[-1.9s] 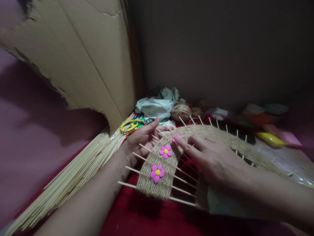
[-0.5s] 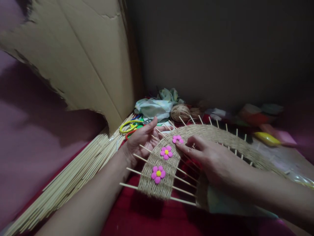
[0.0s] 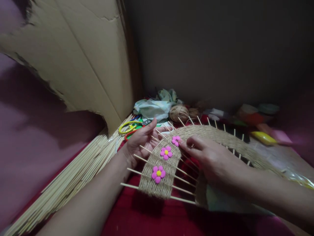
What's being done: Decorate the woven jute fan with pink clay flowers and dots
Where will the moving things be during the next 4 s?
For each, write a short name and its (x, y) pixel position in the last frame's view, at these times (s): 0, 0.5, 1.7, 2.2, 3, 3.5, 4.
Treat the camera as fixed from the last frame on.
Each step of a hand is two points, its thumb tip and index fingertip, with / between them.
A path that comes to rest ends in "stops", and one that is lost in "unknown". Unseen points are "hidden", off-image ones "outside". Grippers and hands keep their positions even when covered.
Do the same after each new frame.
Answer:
woven jute fan with pink flowers: (207, 157) (211, 160) (235, 168) stops
plastic bag of yellow clay: (304, 182) (304, 182) hidden (295, 180) (271, 163) (261, 174) (258, 172)
left hand: (157, 120)/(173, 126) (158, 121)/(177, 127) (162, 132)/(163, 130) unknown
right hand: (195, 157)/(177, 148) (200, 158)/(178, 143) outside/(292, 204) (304, 170)/(286, 167) (287, 176)/(282, 163) (279, 184)/(271, 172) (275, 184)/(271, 174)

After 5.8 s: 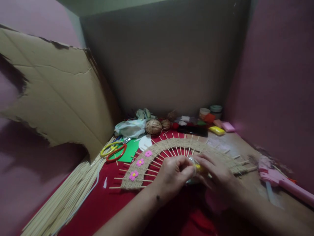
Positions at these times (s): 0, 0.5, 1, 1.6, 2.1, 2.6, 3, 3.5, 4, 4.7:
plastic bag of yellow clay: (198, 167) (199, 164) (203, 158) (202, 162) (212, 147) (215, 134) (224, 141) stops
small yellow clay ball: hidden (192, 162) (183, 155) hidden hidden hidden hidden hidden (166, 143) hidden
left hand: (193, 168)/(195, 174) (193, 163)/(189, 168) (185, 154)/(181, 158) (182, 149)/(183, 154) (186, 156)/(183, 157) (182, 154)/(183, 153) (176, 145)/(179, 145) (174, 144)/(175, 151) (151, 143)/(150, 146) (136, 145)/(135, 141)
right hand: (197, 169)/(190, 162) (199, 165)/(195, 167) (204, 160)/(206, 165) (204, 165)/(195, 154) (209, 149)/(203, 140) (211, 134)/(211, 132) (185, 141)/(177, 138) (174, 150)/(170, 152) (164, 144)/(166, 144) (150, 149)/(152, 149)

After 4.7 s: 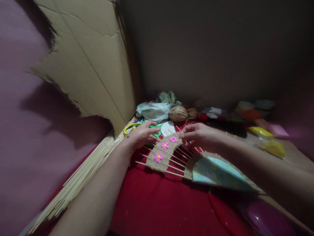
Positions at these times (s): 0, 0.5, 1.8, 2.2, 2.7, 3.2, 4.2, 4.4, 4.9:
woven jute fan with pink flowers: (201, 154) (205, 150) (208, 154) (207, 154) (207, 154) stops
left hand: (162, 130)/(159, 125) (155, 123)/(162, 131) (175, 132)/(180, 133) (174, 134)/(180, 135) unknown
right hand: (180, 138)/(184, 139) (182, 135)/(186, 134) (180, 135)/(174, 139) (184, 135)/(176, 136) (184, 137)/(175, 138) (184, 137)/(175, 137) (189, 138)/(177, 135) (186, 139)/(175, 135) (185, 141)/(174, 139)

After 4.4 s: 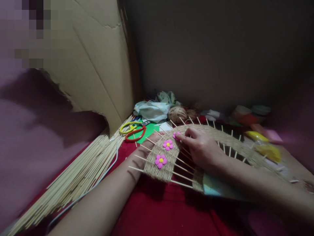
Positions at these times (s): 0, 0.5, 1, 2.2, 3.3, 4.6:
woven jute fan with pink flowers: (206, 158) (207, 159) (204, 158) (213, 156) stops
plastic bag of pink clay: (262, 222) (262, 222) (262, 222) (270, 228) (250, 182) (262, 199)
small yellow clay ball: (178, 136) (178, 136) (178, 137) hidden (186, 143) (186, 143)
left hand: (173, 135)/(180, 134) (177, 136)/(181, 135) (176, 135)/(184, 137) (233, 142)/(236, 141) (230, 176)/(237, 173) (251, 185)/(239, 186)
right hand: (186, 140)/(174, 136) (185, 143)/(173, 140) (208, 139)/(190, 134) outside/(270, 222) (255, 179)/(246, 175) (263, 197)/(237, 169)

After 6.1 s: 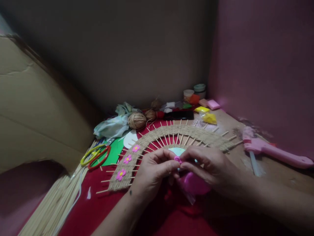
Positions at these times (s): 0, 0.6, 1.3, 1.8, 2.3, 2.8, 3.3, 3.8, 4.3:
small piece of pink clay: (178, 161) (179, 162) (165, 151) (165, 152) (165, 153) hidden hidden hidden hidden
left hand: (181, 162)/(178, 163) (184, 168)/(185, 159) (163, 147)/(171, 155) (161, 145)/(163, 154) (169, 155)/(173, 150) (169, 152)/(173, 151) (166, 152)/(169, 152) (167, 153)/(171, 149) (172, 159)/(176, 159)
right hand: (181, 165)/(180, 169) (180, 165)/(184, 170) (181, 151)/(185, 159) (182, 152)/(184, 160) (183, 153)/(182, 154) (180, 154)/(185, 156) (171, 145)/(176, 156) (180, 147)/(177, 152) (178, 150)/(176, 152)

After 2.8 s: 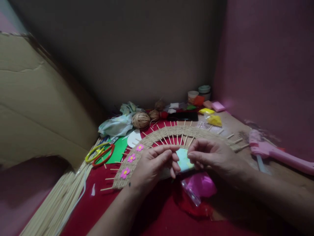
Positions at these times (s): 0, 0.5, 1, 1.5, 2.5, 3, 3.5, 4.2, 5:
plastic bag of pink clay: (200, 186) (200, 186) (200, 186) (200, 186) (200, 186) (200, 186) (195, 191) (195, 179) (197, 181)
left hand: (175, 152)/(179, 151) (171, 152)/(174, 152) (172, 153)/(176, 149) (176, 159)/(180, 159) (183, 164)/(188, 159) (175, 160)/(179, 154) (175, 156)/(176, 156) (179, 171)/(182, 173) (181, 171)/(181, 178)
right hand: (186, 155)/(191, 156) (177, 145)/(182, 156) (185, 147)/(182, 152) (183, 150)/(181, 153) (180, 159)/(189, 166) (182, 158)/(174, 155) (204, 190)/(200, 190) (192, 174)/(191, 176) (192, 178)/(189, 181)

